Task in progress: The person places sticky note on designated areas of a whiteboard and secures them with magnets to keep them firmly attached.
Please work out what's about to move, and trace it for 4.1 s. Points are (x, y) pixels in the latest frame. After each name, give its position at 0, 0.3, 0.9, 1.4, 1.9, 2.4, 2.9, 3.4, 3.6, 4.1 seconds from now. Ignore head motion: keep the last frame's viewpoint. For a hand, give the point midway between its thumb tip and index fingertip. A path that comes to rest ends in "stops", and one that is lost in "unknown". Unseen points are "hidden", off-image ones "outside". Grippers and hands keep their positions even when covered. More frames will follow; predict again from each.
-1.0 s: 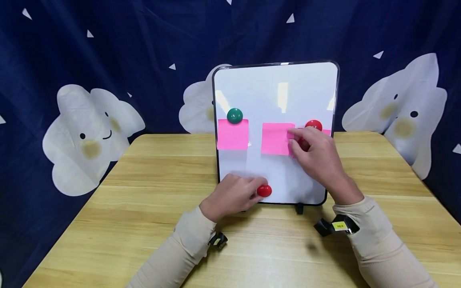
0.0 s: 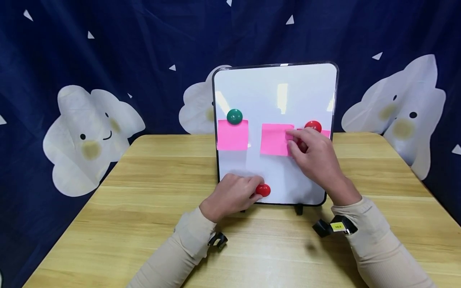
red round magnet: (263, 190) (263, 190) (263, 192) (264, 190) (265, 186) (263, 176) (261, 170) (258, 163) (260, 157) (261, 148)
left hand: (260, 193) (260, 192) (258, 194) (259, 192) (261, 188) (261, 180) (259, 174) (257, 164) (258, 158) (260, 148)

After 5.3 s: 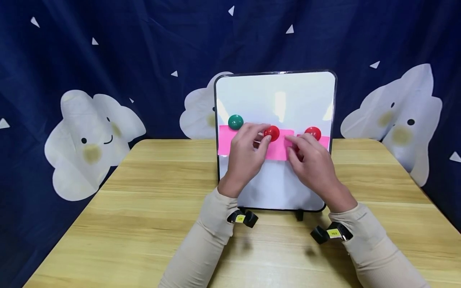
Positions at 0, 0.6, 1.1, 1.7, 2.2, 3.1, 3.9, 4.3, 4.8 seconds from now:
red round magnet: (272, 134) (273, 135) (275, 138) (276, 157) (276, 157) (275, 157) stops
left hand: (270, 132) (271, 135) (273, 138) (271, 137) (274, 145) (276, 156) stops

